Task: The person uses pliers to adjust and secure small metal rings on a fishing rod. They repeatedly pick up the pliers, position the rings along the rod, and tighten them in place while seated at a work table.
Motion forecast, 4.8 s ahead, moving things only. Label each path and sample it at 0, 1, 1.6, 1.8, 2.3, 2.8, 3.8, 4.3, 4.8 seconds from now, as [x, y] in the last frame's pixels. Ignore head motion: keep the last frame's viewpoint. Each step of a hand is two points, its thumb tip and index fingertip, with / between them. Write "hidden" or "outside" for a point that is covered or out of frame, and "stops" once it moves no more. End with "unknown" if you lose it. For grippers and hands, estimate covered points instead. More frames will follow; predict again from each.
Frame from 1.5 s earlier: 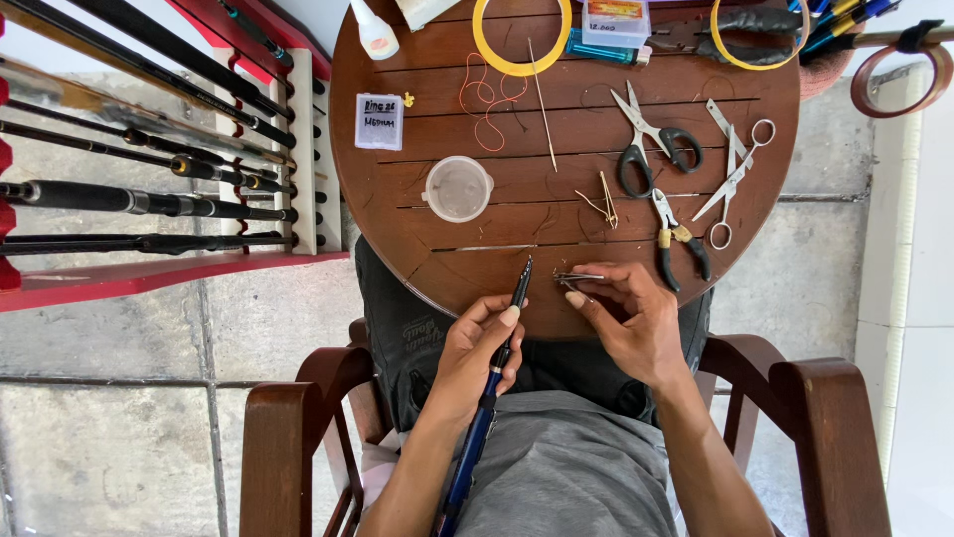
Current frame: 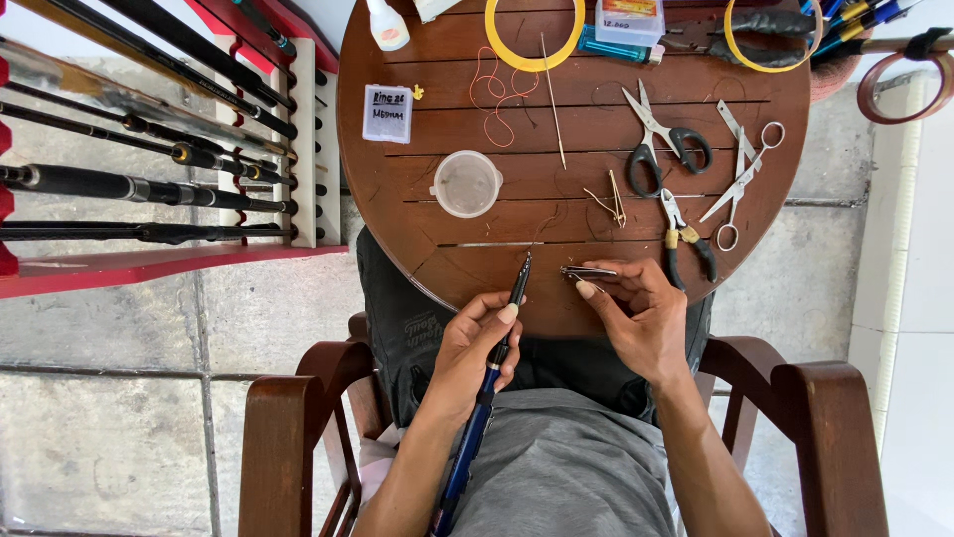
blue and black telescopic fishing rod: [484, 397] [431, 388] [423, 383] [422, 383] [424, 382] [438, 387] [484, 403] stops
small metal nail clipper: [590, 273] [515, 209] [487, 201] [485, 201] [486, 200] [513, 221] [564, 315] [560, 321] [554, 319]
left hand: [512, 310]/[522, 302] [440, 293]/[456, 280] [431, 292]/[447, 277] [430, 291]/[447, 278] [436, 292]/[451, 279] [455, 296]/[470, 286] [516, 321]/[535, 310] stops
right hand: [582, 284]/[599, 269] [510, 222]/[523, 203] [477, 211]/[488, 198] [476, 212]/[487, 200] [477, 212]/[486, 197] [509, 236]/[518, 214] [551, 335]/[582, 317] [549, 339]/[579, 319] [539, 334]/[571, 318]

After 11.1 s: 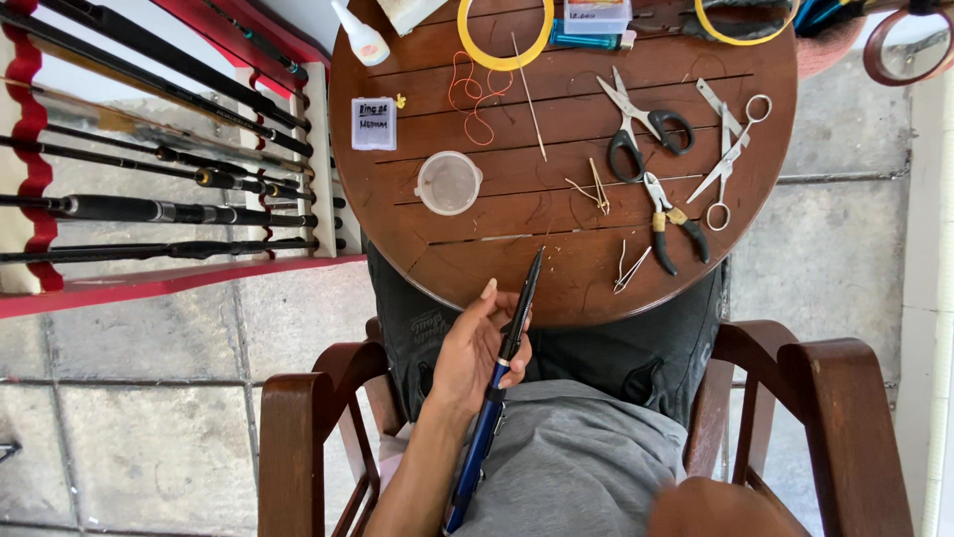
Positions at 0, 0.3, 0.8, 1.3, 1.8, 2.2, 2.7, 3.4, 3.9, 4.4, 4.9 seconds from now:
blue and black telescopic fishing rod: [493, 395] [499, 392] [507, 382] [526, 370] [503, 370] [486, 365] [480, 362] [478, 360] [478, 360] [477, 361] [458, 360]
small metal nail clipper: [630, 268] [630, 268] [630, 268] [630, 268] [630, 268] [630, 268] [580, 264] [572, 260] [571, 255] [571, 255] [564, 243]
left hand: [492, 288]/[526, 302] [488, 282]/[521, 294] [503, 288]/[530, 305] [540, 338]/[551, 327] [518, 311]/[529, 300] [500, 304]/[511, 287] [495, 299]/[506, 283] [492, 296]/[506, 281] [492, 295]/[506, 281] [491, 297]/[503, 280] [468, 295]/[480, 277]
right hand: [690, 462]/[662, 455] [522, 336]/[516, 335] [528, 303]/[538, 322] [586, 225]/[590, 249] [531, 269]/[537, 294] [606, 262]/[640, 253] [588, 272]/[608, 252] [563, 281]/[586, 261] [566, 273]/[585, 253] [569, 268]/[586, 252] [562, 255]/[579, 237]

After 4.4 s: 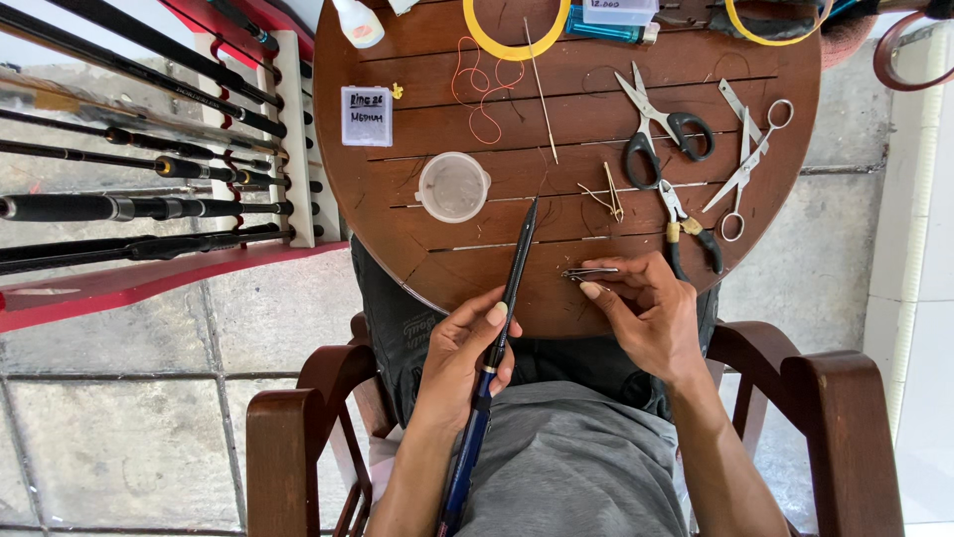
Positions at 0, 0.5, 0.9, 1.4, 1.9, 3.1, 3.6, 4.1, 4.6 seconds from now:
blue and black telescopic fishing rod: [486, 382] [466, 381] [414, 368] [417, 360] [418, 356] [494, 377] stops
small metal nail clipper: [590, 272] [586, 262] [478, 207] [449, 199] [449, 199] [563, 324] [556, 327] [550, 329] [547, 329]
left hand: [501, 313]/[512, 293] [476, 311]/[487, 290] [412, 299]/[423, 277] [415, 293]/[428, 271] [418, 290]/[431, 269] [507, 331]/[528, 317] [512, 332]/[532, 321] [516, 333]/[530, 313] [516, 330]/[529, 311]
right hand: [585, 282]/[603, 265] [580, 271]/[599, 253] [484, 222]/[499, 206] [464, 215]/[475, 203] [460, 214]/[472, 202] [568, 352]/[579, 329] [561, 356]/[571, 326] [552, 352]/[573, 328] [548, 351]/[579, 334]

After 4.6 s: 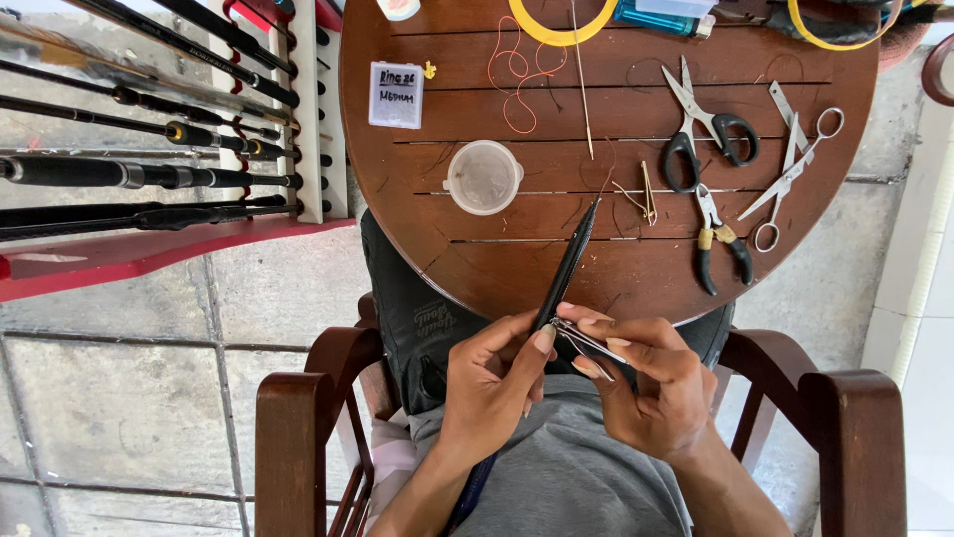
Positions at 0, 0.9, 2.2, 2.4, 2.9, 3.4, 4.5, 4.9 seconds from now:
blue and black telescopic fishing rod: [522, 385] [523, 386] [526, 385] [527, 385] [528, 385] [537, 383] [617, 383] [560, 391]
small metal nail clipper: [589, 342] [590, 343] [631, 334] [632, 332] [638, 332] [608, 354] [793, 268] [659, 340]
left hand: [546, 334]/[559, 315] [546, 331]/[561, 314] [546, 337]/[567, 324] [546, 337]/[567, 325] [547, 337]/[567, 322] [515, 300]/[554, 291] [615, 386]/[611, 389] [576, 354]/[580, 349]
right hand: [581, 361]/[618, 347] [578, 361]/[616, 346] [631, 372]/[677, 341] [635, 369]/[680, 337] [642, 361]/[671, 322] [552, 352]/[547, 343] [744, 229]/[731, 246] [602, 316]/[601, 321]

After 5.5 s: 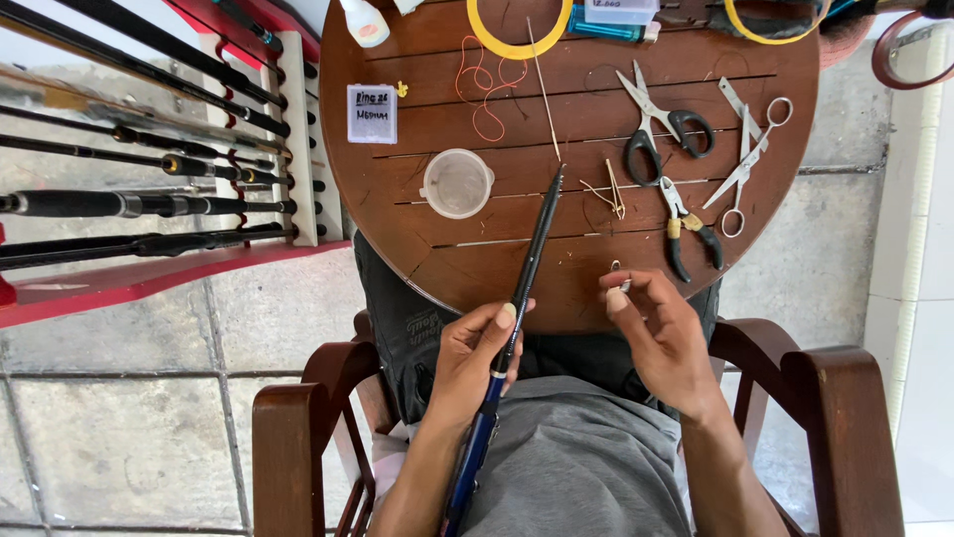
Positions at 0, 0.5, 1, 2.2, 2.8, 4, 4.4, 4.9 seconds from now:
blue and black telescopic fishing rod: [499, 365] [492, 353] [492, 351] [491, 352] [491, 353] [487, 352] [431, 343] [420, 339]
small metal nail clipper: [620, 280] [592, 265] [588, 260] [582, 263] [581, 264] [584, 264] [523, 218] [475, 204]
left hand: [509, 314]/[529, 305] [502, 304]/[520, 296] [502, 302]/[520, 294] [501, 307]/[519, 298] [502, 309]/[520, 298] [497, 308]/[514, 297] [432, 297]/[449, 281] [419, 295]/[437, 280]
right hand: [615, 293]/[607, 285] [582, 285]/[608, 261] [577, 277]/[603, 257] [572, 280]/[597, 261] [574, 280]/[598, 264] [577, 274]/[601, 260] [516, 233]/[536, 216] [471, 213]/[481, 199]

